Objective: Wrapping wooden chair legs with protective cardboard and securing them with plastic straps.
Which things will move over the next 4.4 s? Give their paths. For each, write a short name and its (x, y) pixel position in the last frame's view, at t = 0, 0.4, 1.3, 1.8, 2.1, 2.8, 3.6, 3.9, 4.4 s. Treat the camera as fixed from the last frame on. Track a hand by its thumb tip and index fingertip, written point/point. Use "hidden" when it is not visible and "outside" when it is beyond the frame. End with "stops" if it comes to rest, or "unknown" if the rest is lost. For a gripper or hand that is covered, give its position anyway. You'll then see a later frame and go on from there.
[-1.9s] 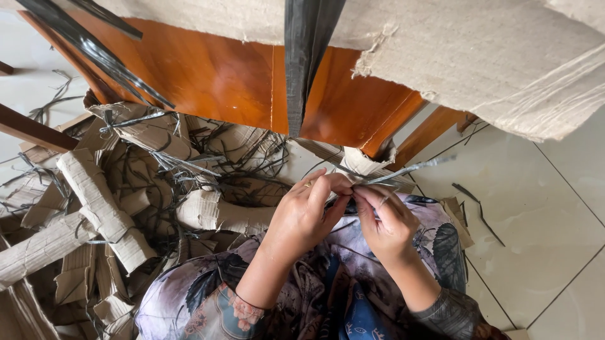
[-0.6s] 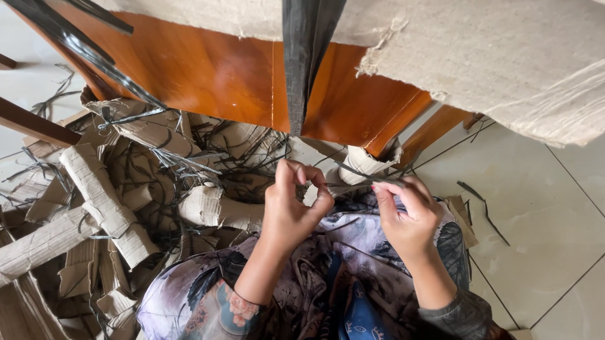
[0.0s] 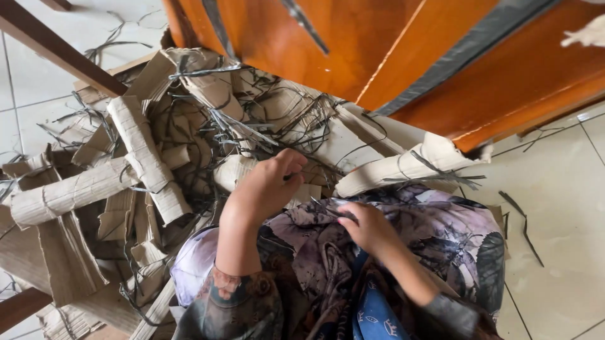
dark gray plastic strap: (326, 206) (325, 196) (373, 177) (374, 178) (375, 178) (375, 176) (369, 178) (376, 183) (374, 196)
left hand: (299, 178)/(302, 165) (311, 184)/(318, 172) (356, 163)/(357, 162) (373, 180)/(372, 158) (377, 179)/(370, 157) (378, 180)/(369, 160) (368, 177)/(350, 180) (371, 180)/(360, 195) (383, 182)/(381, 191)
right hand: (339, 220)/(339, 212) (332, 209)/(336, 209) (384, 179)/(377, 190) (379, 172)/(378, 161) (388, 183)/(380, 179) (383, 174)/(375, 169) (378, 172)/(370, 178) (382, 180)/(379, 186) (368, 208)/(363, 211)

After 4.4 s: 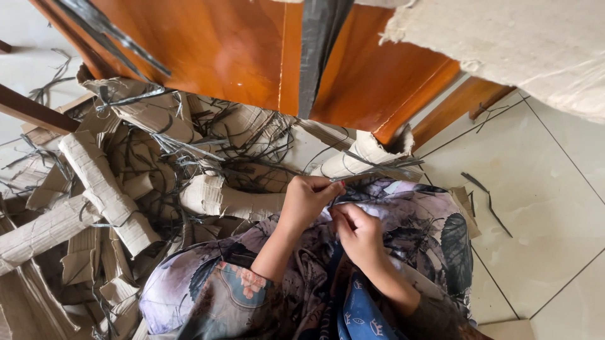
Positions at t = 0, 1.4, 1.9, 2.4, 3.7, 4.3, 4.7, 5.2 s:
dark gray plastic strap: (336, 198) (339, 199) (335, 189) (335, 180) (345, 189) (337, 192) stops
left hand: (342, 183)/(342, 192) (336, 194)/(339, 207) (317, 182)/(319, 196) (312, 167)/(325, 171) (337, 185)/(336, 180) (341, 186)/(338, 182) (333, 189)/(337, 183) (332, 185)/(334, 183)
right hand: (332, 210)/(327, 214) (346, 186)/(342, 196) (357, 191)/(354, 194) (348, 175)/(351, 180) (354, 204)/(350, 205) (339, 184)/(335, 186) (338, 191)/(339, 193) (336, 187)/(333, 185)

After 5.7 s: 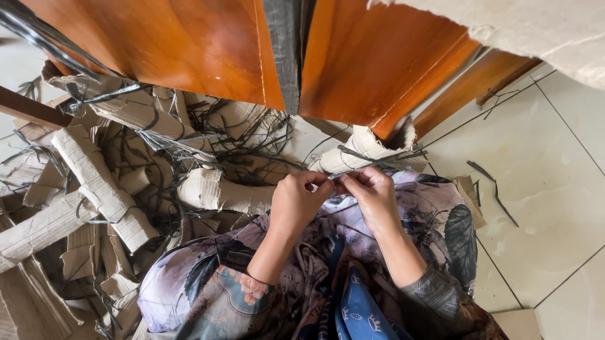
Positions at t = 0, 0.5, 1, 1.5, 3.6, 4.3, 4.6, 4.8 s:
dark gray plastic strap: (335, 184) (336, 184) (336, 181) (321, 172) stops
dark gray plastic strap: hidden hidden hidden hidden (244, 185) (327, 184) stops
left hand: (332, 186)/(330, 183) (333, 185)/(329, 187) (313, 180)/(312, 180) (310, 188)/(308, 170) (370, 304)/(375, 307) (306, 186)/(307, 169) (304, 178)/(304, 157) (303, 176)/(309, 165)
right hand: (341, 178)/(341, 175) (342, 185)/(346, 177) (353, 174)/(356, 177) (355, 190)/(355, 179) (259, 205)/(254, 200) (323, 195)/(332, 185) (323, 189)/(324, 183) (338, 192)/(338, 191)

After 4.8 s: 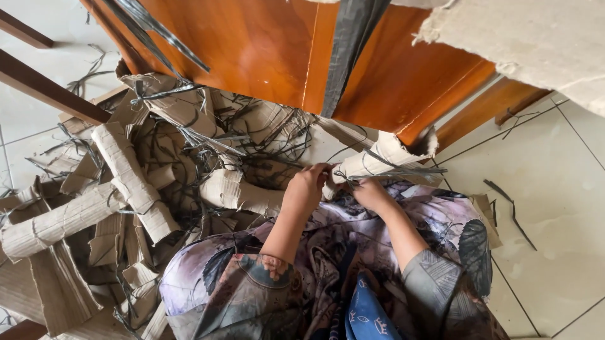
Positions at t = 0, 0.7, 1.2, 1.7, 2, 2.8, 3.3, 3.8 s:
dark gray plastic strap: (340, 186) (345, 197) (342, 199) (348, 195) (340, 200) (341, 196) (350, 186) (342, 189)
left hand: (323, 178)/(328, 168) (341, 193)/(333, 191) (342, 194)/(337, 195) (340, 201)/(337, 201) (340, 202)/(340, 200) (323, 191)/(330, 192) (319, 180)/(323, 181) (335, 190)/(335, 190)
right hand: (354, 198)/(354, 197) (347, 198)/(347, 202) (347, 201)/(339, 207) (340, 190)/(341, 191) (337, 191)/(339, 198) (364, 183)/(369, 195) (366, 183)/(373, 182) (344, 194)/(345, 192)

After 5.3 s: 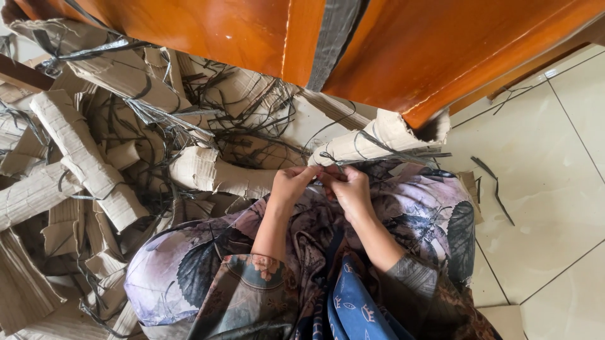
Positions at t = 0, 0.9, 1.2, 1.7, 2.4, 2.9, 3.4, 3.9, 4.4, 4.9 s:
wooden chair with cardboard-wrapped legs: (284, 38) (284, 38) (284, 38) (284, 38) (284, 38) (284, 38) (293, 60) (276, 24) (264, 14) (269, 12)
left hand: (317, 167)/(316, 171) (316, 178)/(318, 176) (317, 176)/(318, 169) (318, 178)/(316, 175) (298, 176)/(302, 169) (267, 167)/(268, 159) (201, 129)/(140, 94) (188, 116)/(169, 102) (197, 127)/(167, 105) (194, 134)/(168, 113)
right hand: (315, 176)/(323, 173) (327, 175)/(335, 168) (330, 176)/(337, 169) (326, 181)/(334, 174) (331, 177)/(342, 169) (330, 174)/(343, 157) (327, 167)/(329, 159) (331, 168)/(328, 173) (327, 165)/(321, 180) (327, 161)/(321, 172)

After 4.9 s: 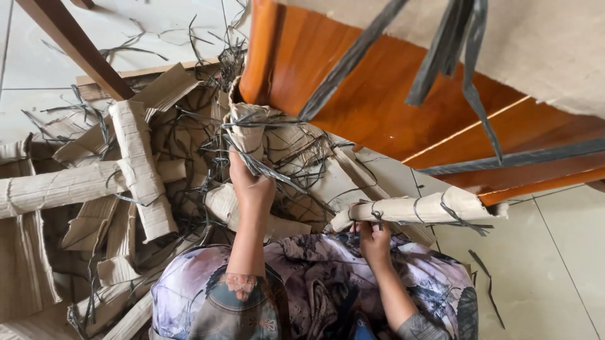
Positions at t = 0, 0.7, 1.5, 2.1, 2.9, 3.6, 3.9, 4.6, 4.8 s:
dark gray plastic strap: hidden hidden hidden hidden hidden (349, 236) (383, 291) (373, 267) (412, 238)
left hand: (264, 163)/(249, 141) (248, 206)/(249, 200) (295, 212)/(299, 203) (288, 229)/(292, 220) (285, 262)/(277, 248) (339, 271)/(336, 253) (386, 275)/(381, 279) (340, 229)/(343, 230) (340, 231)/(336, 219)
right hand: (360, 215)/(352, 224) (300, 221)/(305, 219) (332, 198)/(325, 198) (318, 209)/(330, 192) (280, 219)/(279, 213) (354, 252)/(352, 253) (389, 307)/(386, 309) (390, 280)/(387, 278) (418, 257)/(417, 254)

